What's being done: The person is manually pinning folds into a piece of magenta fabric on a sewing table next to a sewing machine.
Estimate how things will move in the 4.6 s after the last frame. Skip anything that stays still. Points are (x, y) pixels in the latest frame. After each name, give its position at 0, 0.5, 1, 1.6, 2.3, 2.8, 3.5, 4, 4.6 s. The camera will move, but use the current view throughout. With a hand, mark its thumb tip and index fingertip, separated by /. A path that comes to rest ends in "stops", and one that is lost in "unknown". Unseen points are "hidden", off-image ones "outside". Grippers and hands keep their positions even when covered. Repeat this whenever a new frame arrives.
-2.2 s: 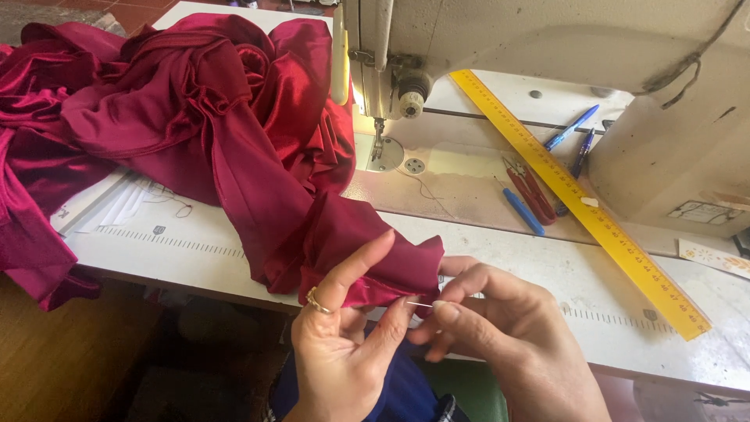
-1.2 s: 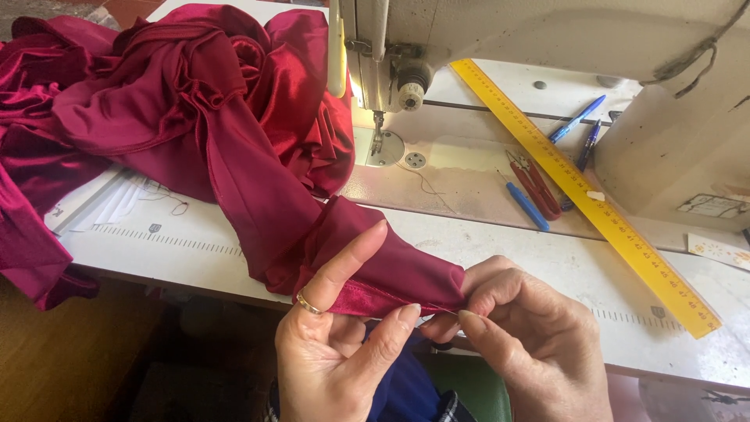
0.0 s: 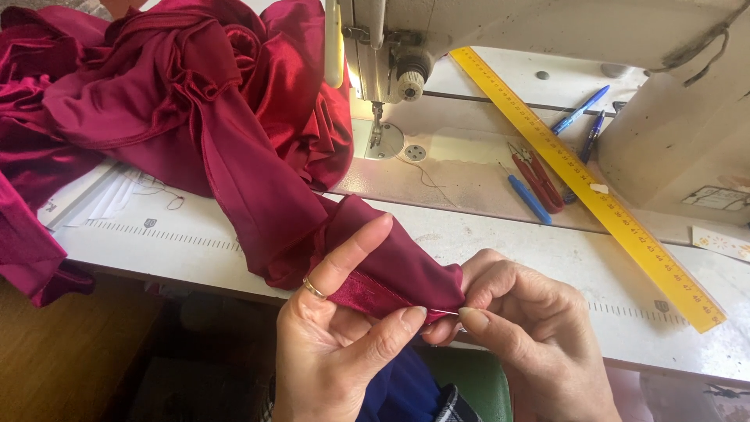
hand sewing needle with thread: (445, 312) (445, 314) (448, 311) (447, 313) (448, 315) (448, 317) (453, 324) (453, 328) (455, 331)
left hand: (422, 312)/(394, 221) (421, 314)/(393, 221) (420, 309)/(390, 227) (422, 312)/(396, 222) (422, 314)/(400, 221) (425, 317)/(402, 224) (422, 326)/(410, 233) (422, 330)/(410, 238) (424, 333)/(411, 239)
right hand: (463, 316)/(467, 324) (464, 315)/(469, 327) (465, 321)/(470, 328) (464, 318)/(473, 325) (467, 316)/(472, 328) (465, 318)/(471, 330) (467, 326)/(484, 328) (467, 333)/(481, 338) (470, 332)/(484, 338)

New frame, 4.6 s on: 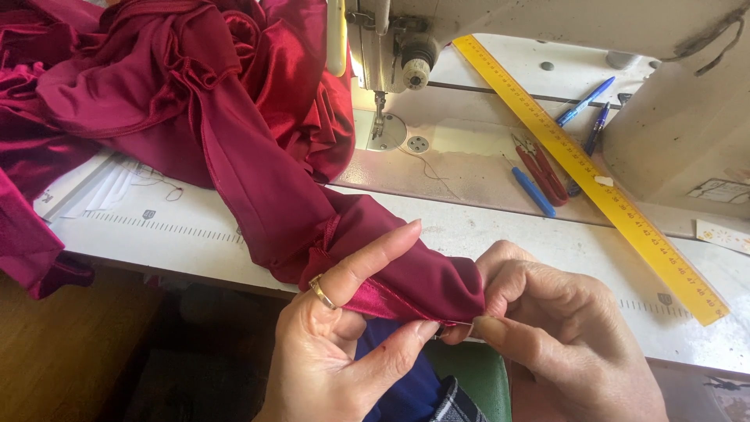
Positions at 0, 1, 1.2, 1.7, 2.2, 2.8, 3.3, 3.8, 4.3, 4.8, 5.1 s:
hand sewing needle with thread: (462, 325) (455, 319) (457, 317) (449, 312) (448, 302) (448, 304) (448, 302) (448, 302) (451, 305) stops
left hand: (429, 326)/(417, 231) (445, 321)/(413, 239) (446, 319)/(413, 235) (446, 316)/(415, 235) (441, 308)/(408, 239) (416, 294)/(404, 234) (415, 298)/(401, 235) (426, 303)/(407, 234) stops
right hand: (477, 325)/(491, 331) (470, 320)/(474, 327) (475, 318)/(477, 324) (468, 315)/(471, 325) (460, 316)/(483, 324) (462, 309)/(485, 329) (465, 311)/(487, 333) (467, 310)/(483, 330) stops

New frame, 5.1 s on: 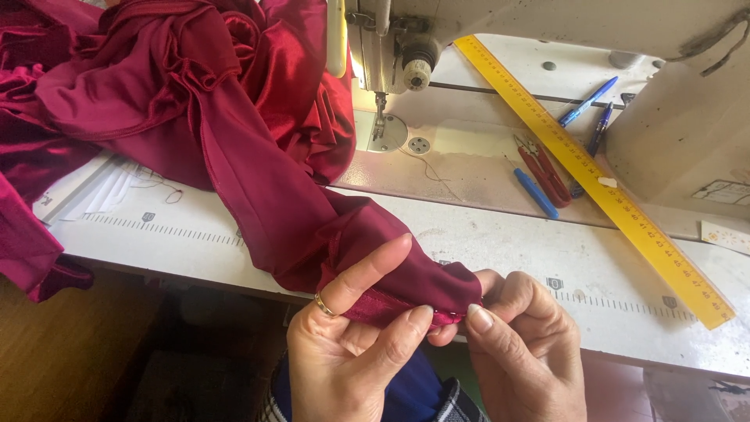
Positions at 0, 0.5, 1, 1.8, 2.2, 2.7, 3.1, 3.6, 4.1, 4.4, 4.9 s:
hand sewing needle with thread: (451, 314) (451, 314) (450, 319) (453, 323) (452, 326) (456, 327) (453, 328) stops
left hand: (429, 313)/(412, 241) (430, 316)/(413, 242) (433, 319)/(415, 245) (427, 323)/(417, 248) (424, 328)/(424, 255) (431, 326)/(427, 248) (435, 328)/(429, 251) (437, 329)/(429, 251) (436, 326)/(431, 252) (436, 330)/(430, 250) (438, 333)/(433, 255)
right hand: (468, 315)/(484, 336) (470, 317)/(485, 334) (469, 318)/(481, 340) (474, 323)/(494, 345) (473, 330)/(492, 357) (478, 332)/(496, 355) (471, 328)/(497, 353) (473, 330)/(495, 351) (473, 324)/(500, 352) (478, 325)/(502, 350) (476, 330)/(496, 355)

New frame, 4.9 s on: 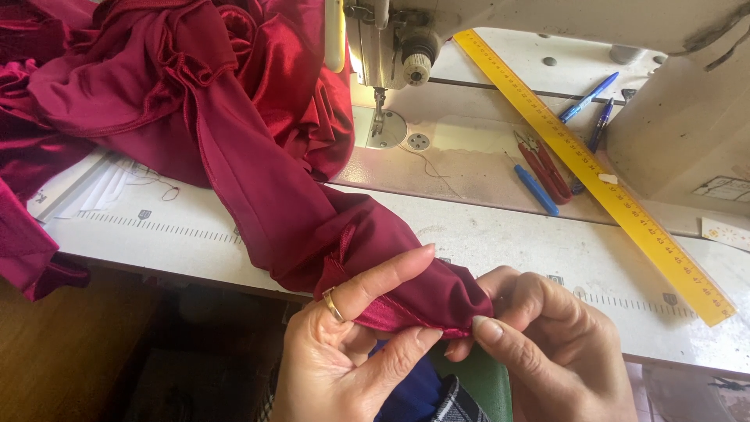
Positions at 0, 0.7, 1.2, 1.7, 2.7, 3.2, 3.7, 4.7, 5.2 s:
hand sewing needle with thread: (454, 331) (454, 327) (444, 323) (448, 314) (452, 315) (452, 319) (451, 325) stops
left hand: (439, 331)/(433, 252) (441, 330)/(424, 256) (443, 327)/(419, 255) (445, 319)/(424, 250) (421, 310)/(413, 253) (431, 315)/(419, 254) (431, 321)/(418, 254) stops
right hand: (477, 328)/(497, 353) (471, 325)/(493, 349) (463, 334)/(476, 348) (468, 319)/(494, 337) (475, 329)/(495, 353) (472, 328)/(492, 355) (475, 326)/(490, 346) stops

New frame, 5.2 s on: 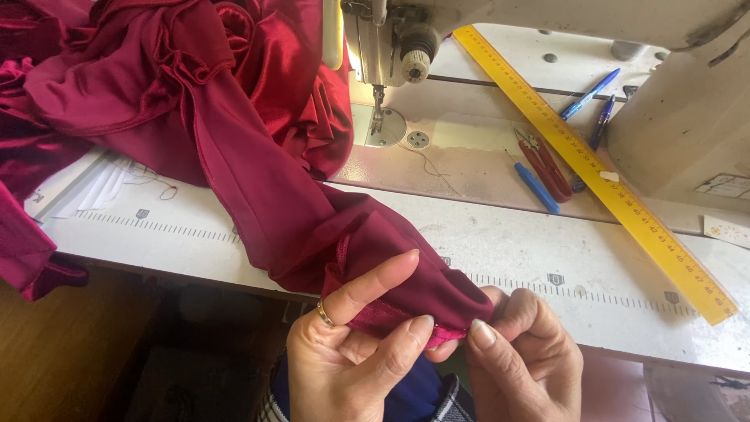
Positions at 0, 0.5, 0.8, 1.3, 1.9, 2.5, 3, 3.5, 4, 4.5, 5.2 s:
left hand: (429, 324)/(417, 257) (432, 323)/(419, 259) (438, 335)/(429, 252) (429, 329)/(426, 254) (433, 331)/(433, 258) (435, 337)/(434, 259) (434, 335)/(431, 264) (439, 336)/(435, 264) (442, 339)/(429, 261) (442, 337)/(424, 259) (420, 326)/(419, 242)
right hand: (472, 331)/(489, 352) (475, 331)/(492, 352) (477, 328)/(497, 349) (475, 328)/(498, 349) (477, 335)/(492, 362) (474, 334)/(501, 355) (484, 339)/(506, 360) (477, 338)/(496, 363) (471, 336)/(488, 356) (470, 333)/(484, 356) (468, 350)/(463, 343)

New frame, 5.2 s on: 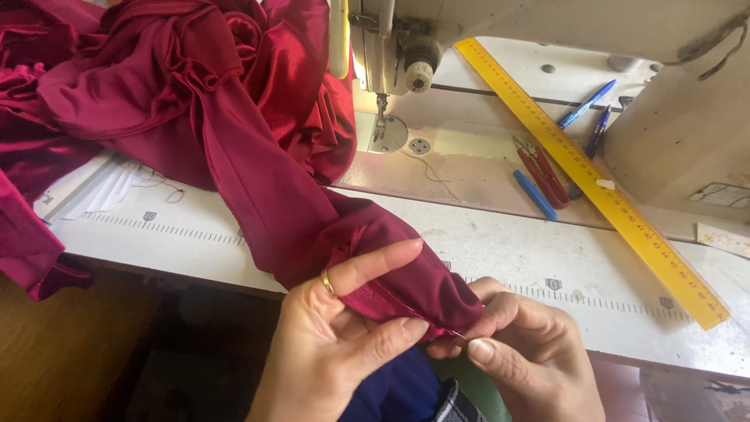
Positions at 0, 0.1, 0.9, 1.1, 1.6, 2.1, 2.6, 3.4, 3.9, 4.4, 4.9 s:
hand sewing needle with thread: (457, 334) (457, 338) (453, 260) (447, 258) (441, 247) (436, 240) (441, 237) (457, 265) hidden hidden hidden
left hand: (423, 327)/(423, 246) (427, 330)/(430, 244) (447, 284)/(500, 177) (435, 282)/(494, 181) (433, 273)/(482, 168) (427, 328)/(406, 332) (443, 298)/(414, 258) (408, 287)/(353, 322) (394, 287)/(342, 326) (388, 282)/(333, 324) (386, 282)/(332, 320)
right hand: (469, 351)/(465, 345) (468, 355)/(471, 348) (472, 266)/(472, 268) (459, 265)/(463, 262) (447, 252)/(456, 262) (448, 242)/(460, 255) (448, 241)/(461, 252) (465, 252)/(465, 255) (600, 177)/(600, 191) (718, 150)/(719, 159) (746, 169)/(740, 173)

